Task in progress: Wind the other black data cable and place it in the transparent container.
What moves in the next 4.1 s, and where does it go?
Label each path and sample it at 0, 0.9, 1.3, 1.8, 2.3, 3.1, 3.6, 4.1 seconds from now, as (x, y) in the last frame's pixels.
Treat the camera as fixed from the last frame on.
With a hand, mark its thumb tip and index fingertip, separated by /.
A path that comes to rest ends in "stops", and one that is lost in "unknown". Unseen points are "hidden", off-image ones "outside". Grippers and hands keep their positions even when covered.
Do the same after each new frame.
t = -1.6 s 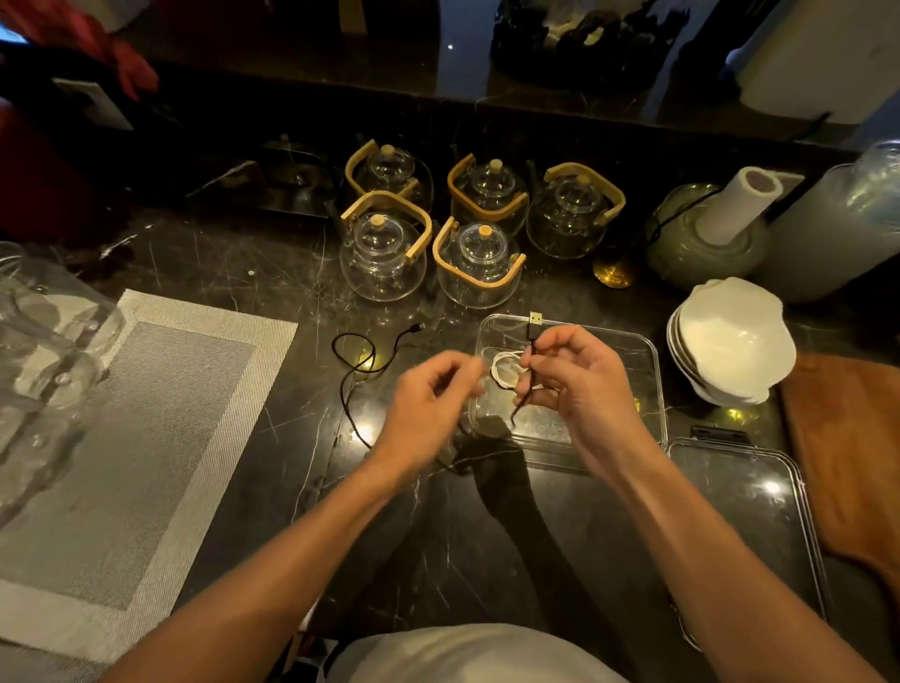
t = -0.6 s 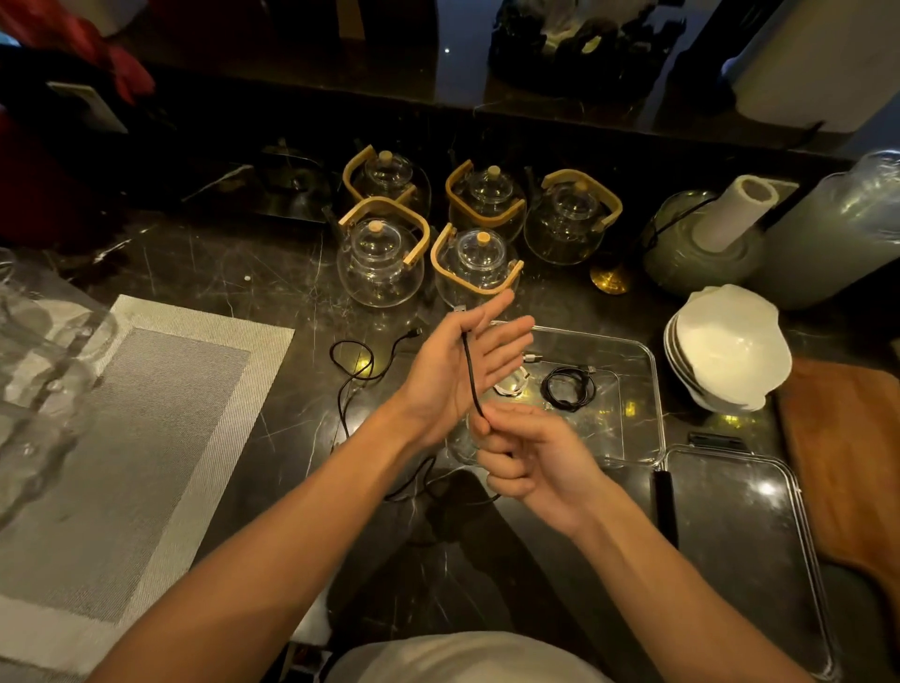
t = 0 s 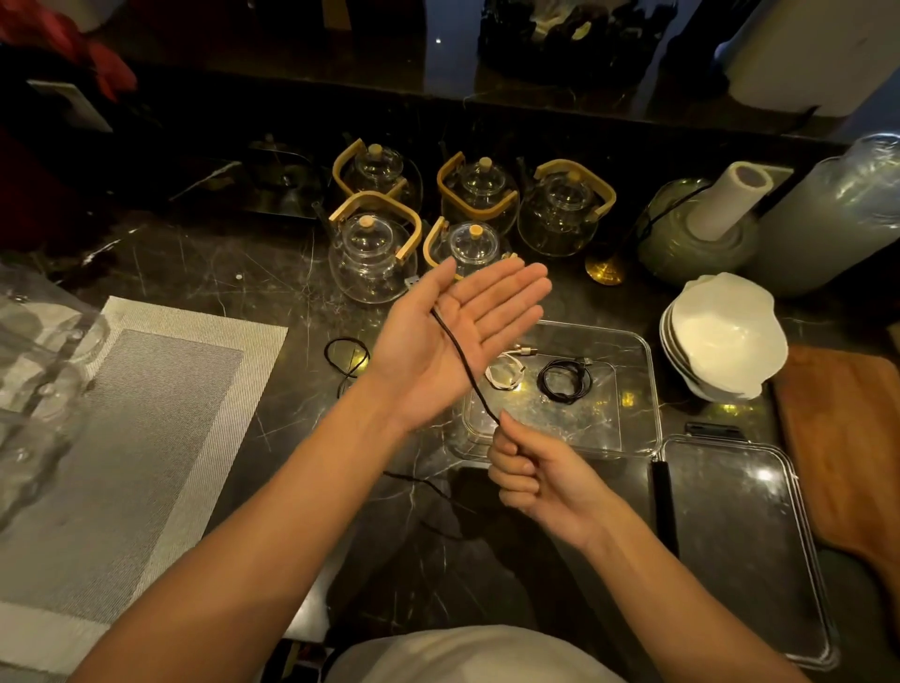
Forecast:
black data cable: (485, 413) (478, 439) (496, 407) (513, 400) (502, 407) (483, 401) (509, 441) (493, 399)
left hand: (464, 267)/(533, 278) (523, 347)/(546, 426) (514, 338)/(554, 381) (519, 359)/(535, 382) (508, 350)/(533, 383) (499, 330)/(537, 350) (525, 379)/(541, 422) (493, 356)/(523, 371)
right hand: (492, 418)/(511, 452) (511, 387)/(514, 418) (482, 412)/(486, 422) (519, 389)/(507, 397) (506, 392)/(493, 400) (513, 418)/(536, 443) (527, 377)/(529, 401) (497, 404)/(484, 436)

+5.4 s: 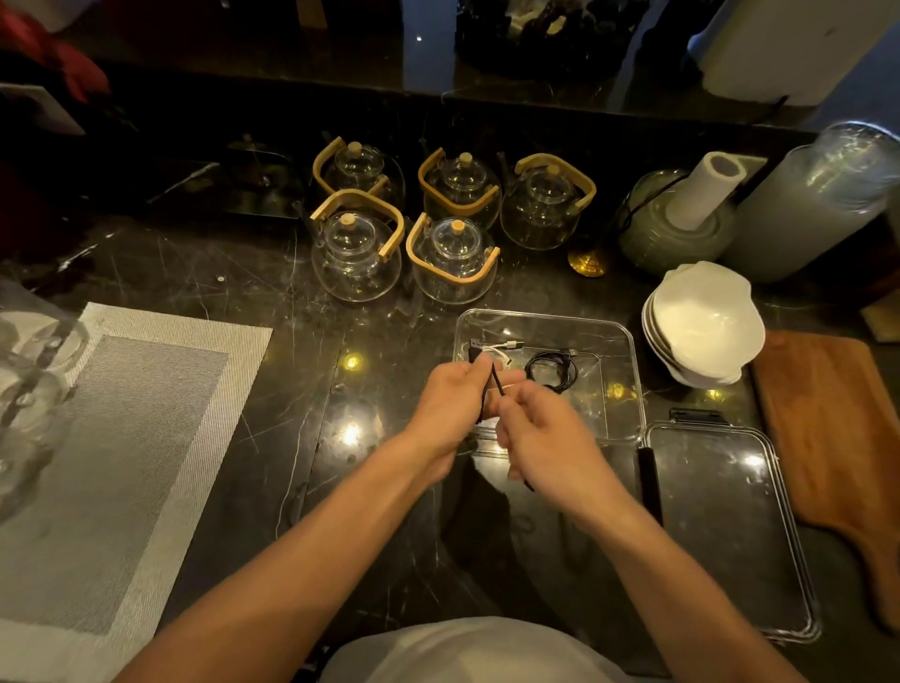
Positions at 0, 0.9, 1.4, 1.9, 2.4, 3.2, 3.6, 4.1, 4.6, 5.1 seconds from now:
black data cable: (495, 386) (444, 404) (492, 431) (474, 388) (476, 366) (468, 364) (519, 414) (497, 401) (508, 380) (522, 382)
left hand: (490, 356)/(516, 378) (450, 349)/(484, 366) (516, 405)/(531, 431) (476, 348)/(513, 365) (462, 315)/(496, 319) (452, 321)/(482, 322) (524, 401)/(548, 426) (514, 366)/(532, 375) (513, 347)/(537, 351) (499, 342)/(511, 360)
right hand: (499, 396)/(490, 417) (523, 442)/(561, 456) (541, 343)/(557, 363) (480, 397)/(481, 435) (521, 433)/(541, 443) (594, 339)/(594, 353) (541, 323)/(540, 335) (479, 404)/(482, 402) (501, 433)/(509, 422) (518, 421)/(506, 417)

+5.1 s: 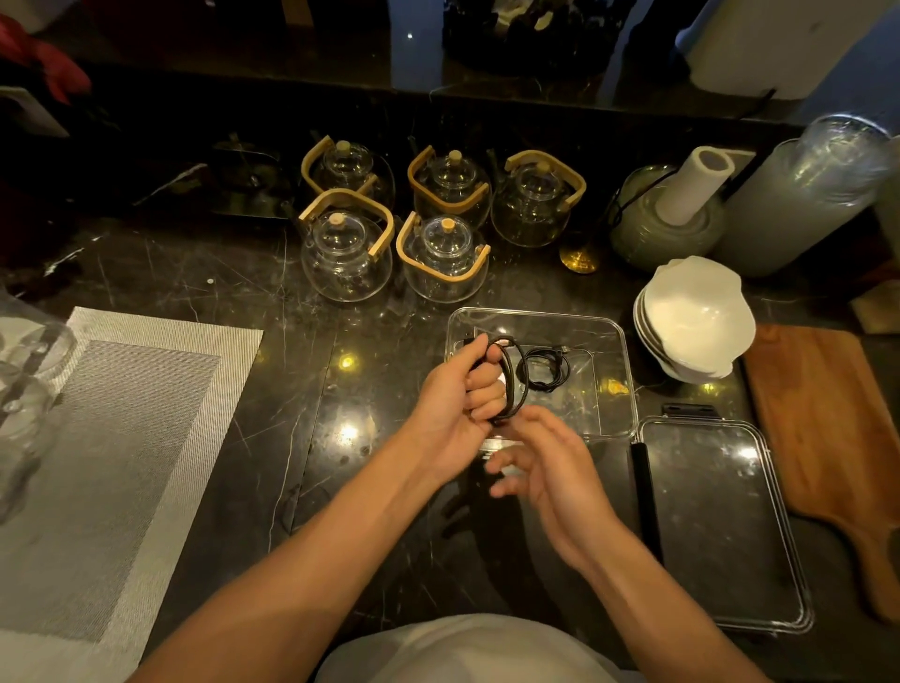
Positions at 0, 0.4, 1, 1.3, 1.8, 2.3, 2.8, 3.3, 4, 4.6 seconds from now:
black data cable: (512, 380) (524, 402) (515, 396) (517, 391) (507, 396) (487, 375) (511, 383) (497, 391) (507, 393) (504, 394)
left hand: (489, 340)/(501, 358) (515, 358)/(521, 384) (498, 352)/(508, 387) (499, 350)/(504, 384) (494, 365)/(500, 393) (464, 350)/(489, 384) (499, 337)/(509, 376) (486, 349)/(493, 380) (506, 354)/(512, 382) (503, 364)/(502, 395)
right hand: (509, 419)/(498, 416) (505, 426)/(497, 415) (511, 414)/(496, 399) (516, 416)/(498, 395) (513, 388)/(516, 368) (519, 390)/(513, 365) (535, 382)/(527, 379) (507, 398)/(483, 379) (508, 399)/(516, 371) (506, 391)/(511, 384)

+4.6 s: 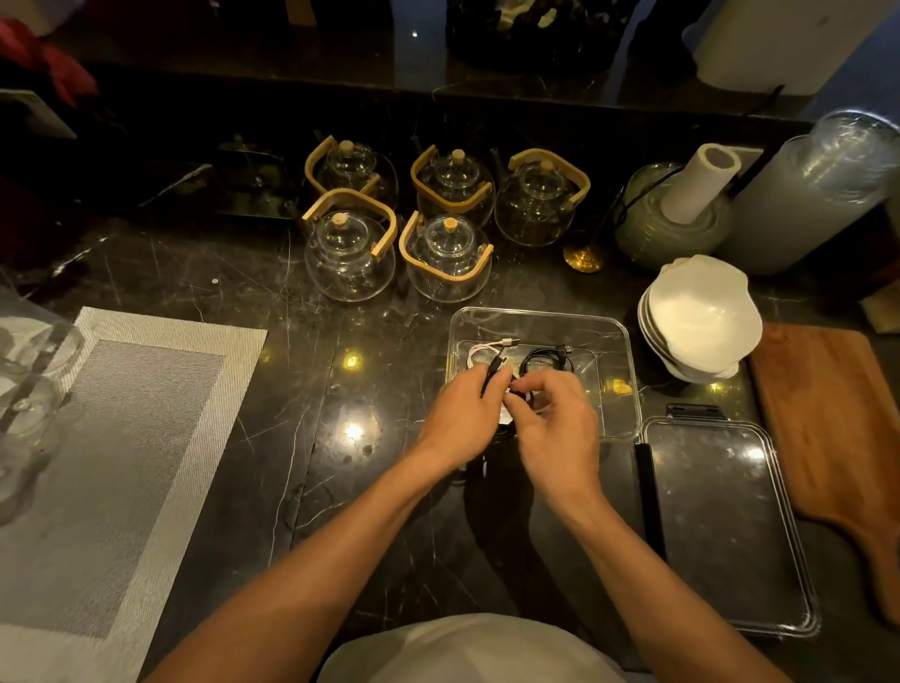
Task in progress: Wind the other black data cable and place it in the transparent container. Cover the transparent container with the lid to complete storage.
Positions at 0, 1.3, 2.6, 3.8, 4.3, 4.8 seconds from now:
black data cable: (506, 394) (514, 392) (489, 412) (485, 410) stops
left hand: (505, 364)/(505, 395) (516, 384)/(512, 390) (484, 387)/(490, 373) (477, 378)/(484, 373) (494, 381)/(495, 376) (565, 326)/(562, 321)
right hand: (508, 391)/(513, 384) (527, 384)/(525, 374) (493, 408)/(510, 392) (515, 395)/(512, 389) (518, 390)/(514, 392) (609, 366)/(603, 358)

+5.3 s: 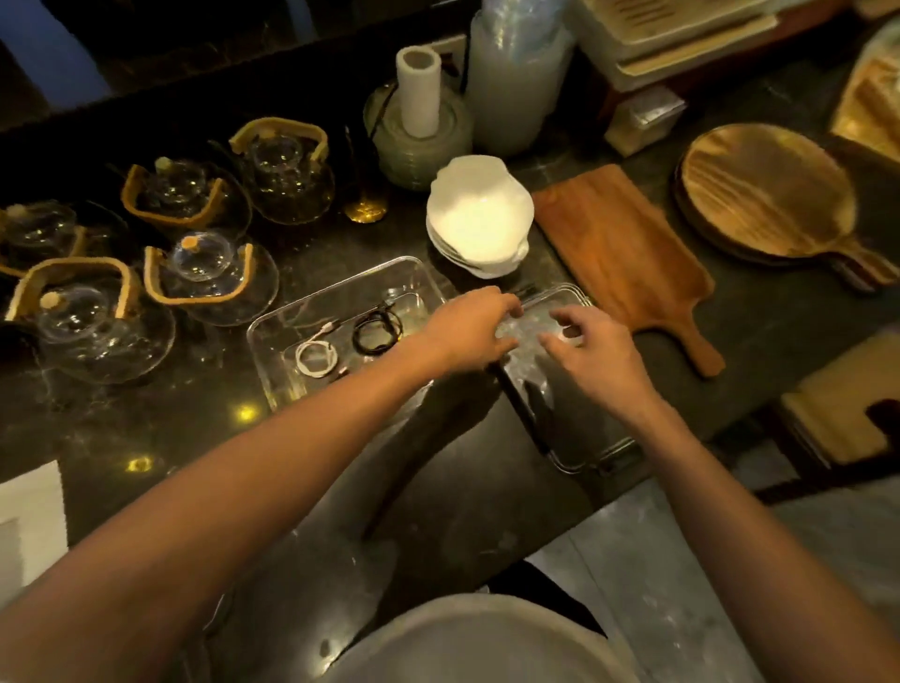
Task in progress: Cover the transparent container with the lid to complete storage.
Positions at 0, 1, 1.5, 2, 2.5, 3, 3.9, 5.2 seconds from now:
clear lid with black latches: (570, 383) (614, 373) (558, 352) (396, 329) (368, 333) (366, 349) (354, 355) (331, 369)
transparent rectangular container: (352, 352) (352, 352) (352, 352) (352, 352) (352, 352) (361, 353) (350, 361) (329, 377)
left hand: (519, 341)/(520, 312) (607, 402)/(607, 392) (542, 268)/(539, 249) (268, 313)/(263, 308) (271, 363)/(260, 367) (271, 368)/(265, 373) (253, 379)/(258, 392) (220, 409)/(244, 452)
right hand: (543, 335)/(550, 312) (633, 448)/(644, 404) (643, 325)/(636, 339) (471, 257)/(475, 281) (431, 266)/(431, 271) (433, 288)/(448, 295) (420, 292)/(432, 311) (396, 308)/(411, 326)

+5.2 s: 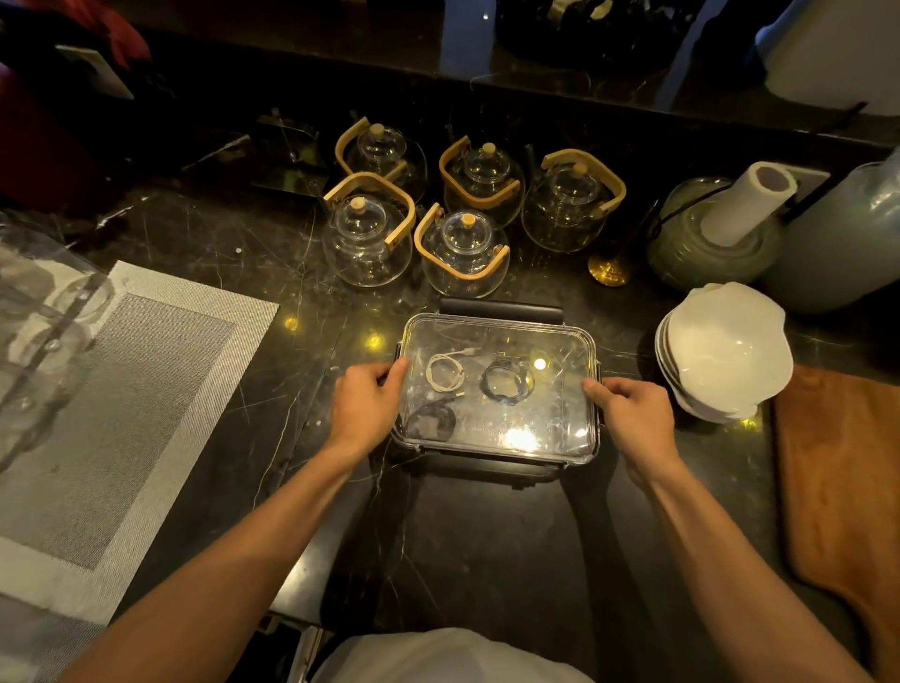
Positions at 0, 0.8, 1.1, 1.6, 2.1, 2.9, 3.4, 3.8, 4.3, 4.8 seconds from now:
left hand: (404, 357)/(395, 401) (447, 418)/(410, 358) (458, 464)/(397, 360) (454, 469)/(390, 364) (451, 446)/(400, 359) (515, 337)/(505, 311) (517, 340)/(494, 331) (518, 338)/(493, 333) (461, 357)/(437, 326) (435, 463)/(438, 474)
right hand: (588, 379)/(586, 401) (611, 400)/(593, 409) (608, 411)/(612, 402) (604, 415)/(584, 412) (592, 391)/(581, 403) (600, 404)/(614, 425) (602, 416)/(602, 415) (602, 414)/(583, 424) (588, 431)/(599, 438) (532, 481)/(528, 493)

